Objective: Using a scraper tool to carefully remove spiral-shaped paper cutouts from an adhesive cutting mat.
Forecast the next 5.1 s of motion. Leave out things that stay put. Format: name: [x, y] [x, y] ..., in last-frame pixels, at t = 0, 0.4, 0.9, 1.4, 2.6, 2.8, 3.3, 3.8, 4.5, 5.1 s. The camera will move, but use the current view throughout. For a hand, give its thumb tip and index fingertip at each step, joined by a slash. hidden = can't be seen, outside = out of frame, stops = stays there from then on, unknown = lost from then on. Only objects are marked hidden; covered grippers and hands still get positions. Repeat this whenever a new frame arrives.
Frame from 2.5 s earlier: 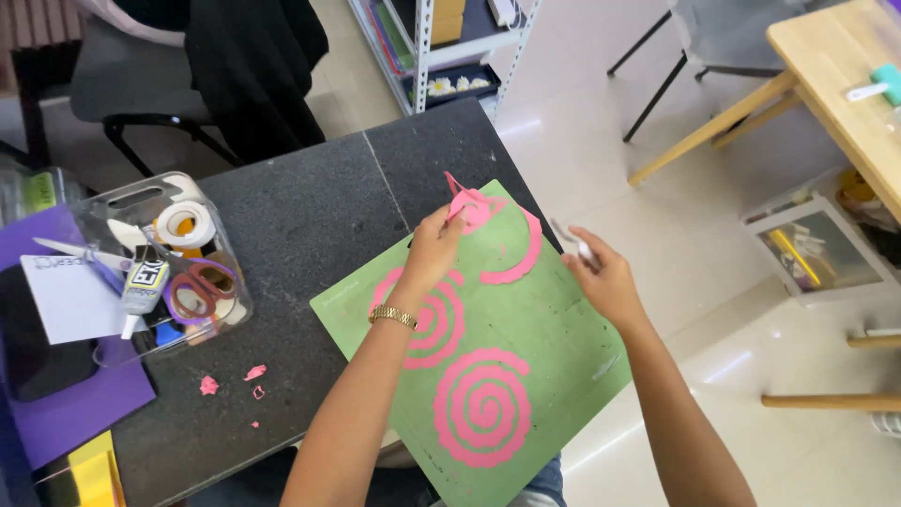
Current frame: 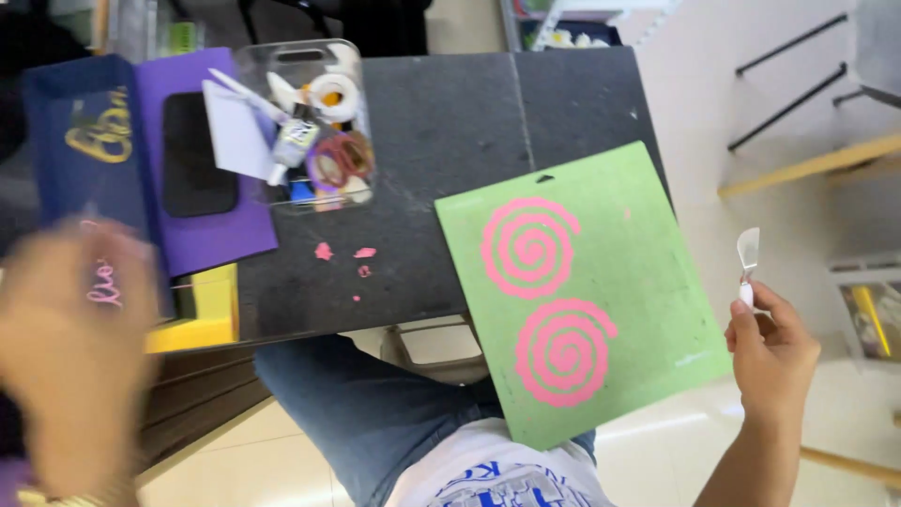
green cutting mat: [580, 293] [575, 288] [559, 272] [576, 248] [568, 250] [564, 249] [573, 244] [564, 253] [574, 243] [567, 241]
white-handled metal scraper: [748, 279] [757, 352] [671, 363] [634, 413] [570, 359] [578, 356] [545, 358] [563, 350] [529, 372] [533, 369]
pink paper spiral: [565, 353] [565, 352] [574, 336] [559, 300] [563, 297] [556, 297] [566, 303] [557, 304] [558, 303] [552, 298]
left hand: [134, 255]/[144, 252] [526, 407]/[535, 388] [517, 390]/[530, 369] [509, 349]/[516, 326] [515, 364]/[523, 332] [503, 358]/[503, 321] [530, 382]/[522, 340] [521, 375]/[511, 327] [525, 394]/[486, 331] [518, 390]/[476, 325]
right hand: [740, 307]/[738, 289] [746, 354]/[755, 339] [655, 362]/[669, 338] [594, 385]/[599, 365] [552, 363]/[557, 335] [566, 363]/[562, 341] [537, 359]/[536, 358] [550, 361]/[550, 362] [539, 371]/[532, 368] [533, 371]/[530, 372]

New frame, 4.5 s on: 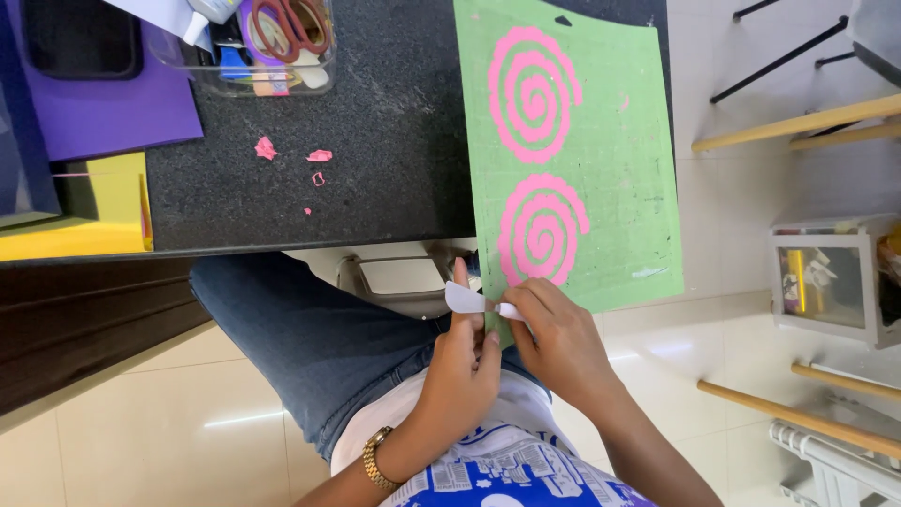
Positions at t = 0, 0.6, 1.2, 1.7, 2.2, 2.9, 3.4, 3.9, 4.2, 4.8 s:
green cutting mat: [570, 166] [562, 163] [569, 137] [572, 106] [580, 92] [546, 112] [526, 134] stops
white-handled metal scraper: [501, 308] [506, 306] [515, 284] [502, 245] [519, 279] [685, 164] [620, 125] [617, 53] [614, 101] [636, 49]
pink paper spiral: [542, 235] [537, 230] [536, 192] [545, 164] [549, 155] [508, 161] [476, 177] [476, 201] stops
left hand: [495, 332]/[458, 261] [487, 328]/[447, 254] [462, 263]/[447, 223] [474, 241]/[456, 194] [486, 261]/[474, 226] [453, 331]/[481, 294] [583, 183]/[586, 142] [580, 196]/[581, 148] [586, 192]/[582, 146] [590, 207]/[583, 148]
right hand: [512, 308]/[505, 305] [506, 309]/[502, 308] [528, 305]/[510, 272] [518, 276]/[502, 237] [529, 306]/[521, 269] [663, 179]/[676, 164] [621, 161]/[614, 119] [621, 79]/[615, 41] [617, 126]/[604, 90] [635, 72]/[623, 38]

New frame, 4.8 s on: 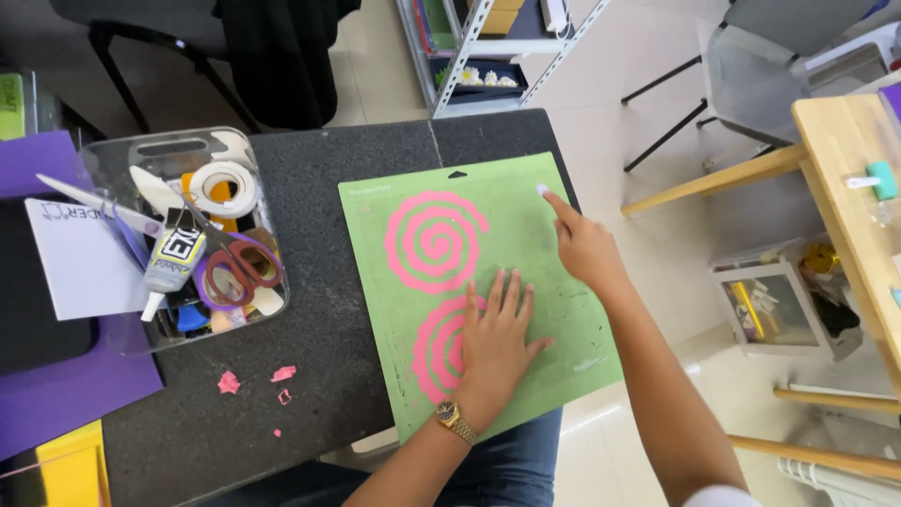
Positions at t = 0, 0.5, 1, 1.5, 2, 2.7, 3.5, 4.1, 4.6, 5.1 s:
white-handled metal scraper: [553, 204] [507, 234] [530, 179] [531, 206] [532, 305] [602, 350] [568, 333] [536, 254] [551, 261] [552, 217]
left hand: [550, 341]/[531, 289] [548, 344]/[530, 291] [544, 336]/[526, 283] [548, 337]/[529, 286] [539, 274]/[528, 262] [451, 478]/[440, 472] [530, 393]/[549, 362] [528, 390]/[547, 359] [524, 391]/[547, 359] [556, 398]/[547, 349]
right hand: [558, 224]/[540, 196] [516, 257]/[494, 227] [532, 202]/[517, 174] [535, 225]/[520, 198] [546, 315]/[533, 291] [610, 373]/[603, 337] [578, 359]/[561, 318] [554, 281]/[533, 238] [563, 284]/[547, 249] [554, 243]/[549, 206]

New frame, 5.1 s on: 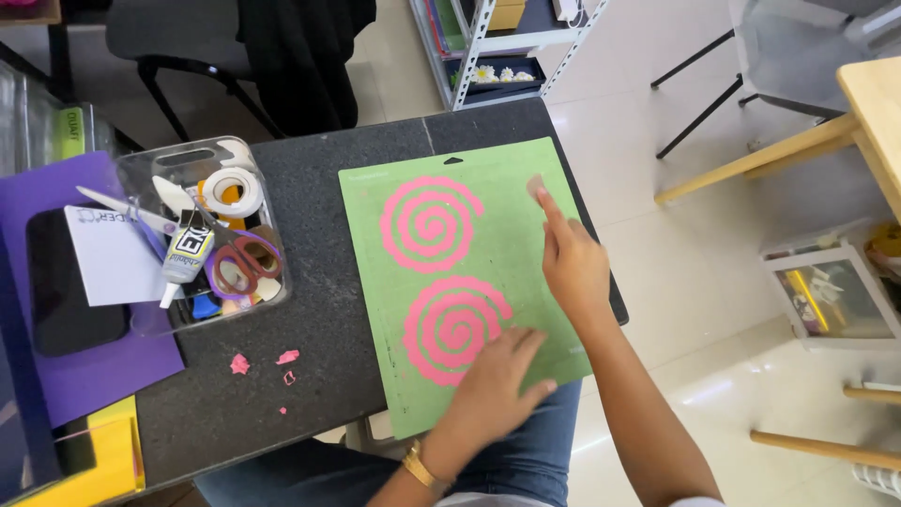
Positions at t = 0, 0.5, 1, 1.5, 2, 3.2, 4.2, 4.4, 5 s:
white-handled metal scraper: [546, 206] [527, 371] [584, 321] [553, 296] [547, 273] [537, 445] [546, 468] [592, 474] [572, 362]
left hand: [553, 385]/[544, 336] [512, 345]/[510, 365] [485, 461]/[456, 476] [537, 347]/[535, 307] [535, 323]/[520, 271] [466, 411]/[478, 379] [439, 458]/[445, 464] [391, 469]/[392, 482] [384, 493]/[382, 456]
right hand: [551, 232]/[542, 195] [548, 379]/[523, 361] [587, 349]/[584, 307] [558, 319]/[546, 289] [543, 306]/[538, 262] [548, 432]/[518, 418] [556, 488]/[534, 467] [605, 475]/[575, 456] [572, 380]/[559, 349]

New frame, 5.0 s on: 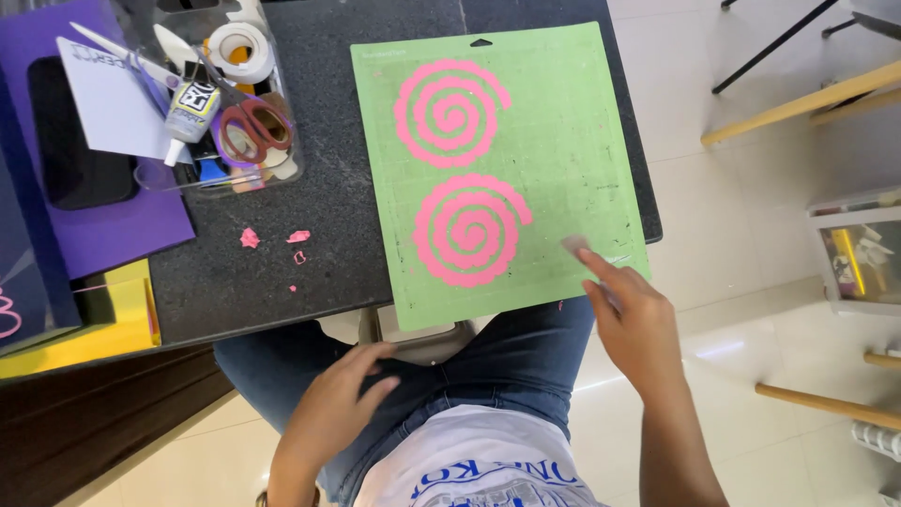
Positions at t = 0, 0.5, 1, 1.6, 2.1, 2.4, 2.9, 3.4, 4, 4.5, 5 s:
green cutting mat: [500, 169] [500, 169] [500, 169] [481, 153] [471, 157] [474, 152] [485, 163] [534, 168] [539, 166] [542, 181] [554, 218]
white-handled metal scraper: [594, 268] [563, 234] [566, 226] [557, 253] [554, 237] [560, 238] [551, 215] [571, 222] [552, 196] [527, 175] [535, 159]
pink paper spiral: [469, 231] [469, 231] [469, 231] [478, 228] [481, 235] [481, 238] [480, 234] [494, 228] [494, 224] [494, 223] [503, 217]
left hand: [389, 378]/[390, 346] [525, 241]/[513, 177] [525, 244]/[512, 177] [538, 242]/[516, 179] [541, 239]/[514, 179] [539, 245]/[510, 176] [537, 251]/[505, 173] [511, 216]/[492, 149] [526, 266]/[456, 176] [517, 273]/[464, 169] [499, 270]/[495, 142]
right hand: [591, 286]/[582, 253] [569, 240]/[550, 226] [573, 237]/[551, 219] [566, 272]/[545, 236] [561, 257]/[545, 221] [556, 238]/[562, 230] [545, 213]/[543, 212] [574, 233]/[568, 214] [555, 204]/[548, 193] [538, 183]/[526, 174] [541, 168]/[528, 158]

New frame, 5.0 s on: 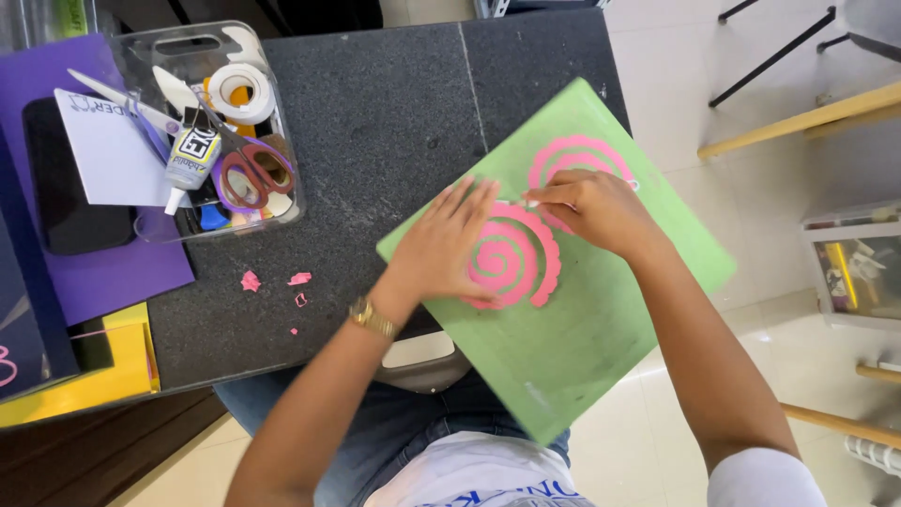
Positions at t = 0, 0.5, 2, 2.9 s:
green cutting mat: [556, 262] [565, 266] [559, 293] [521, 233]
white-handled metal scraper: [536, 201] [563, 194] [564, 185] [635, 167]
pink paper spiral: [504, 256] [503, 225] [523, 240] [568, 174]
left hand: [501, 314]/[497, 188] [524, 303]/[449, 215] [510, 328]/[469, 215] [524, 204]/[477, 134]
right hand: [542, 210]/[529, 201] [573, 206]/[565, 193] [562, 189]/[548, 186] [633, 169]/[626, 158]

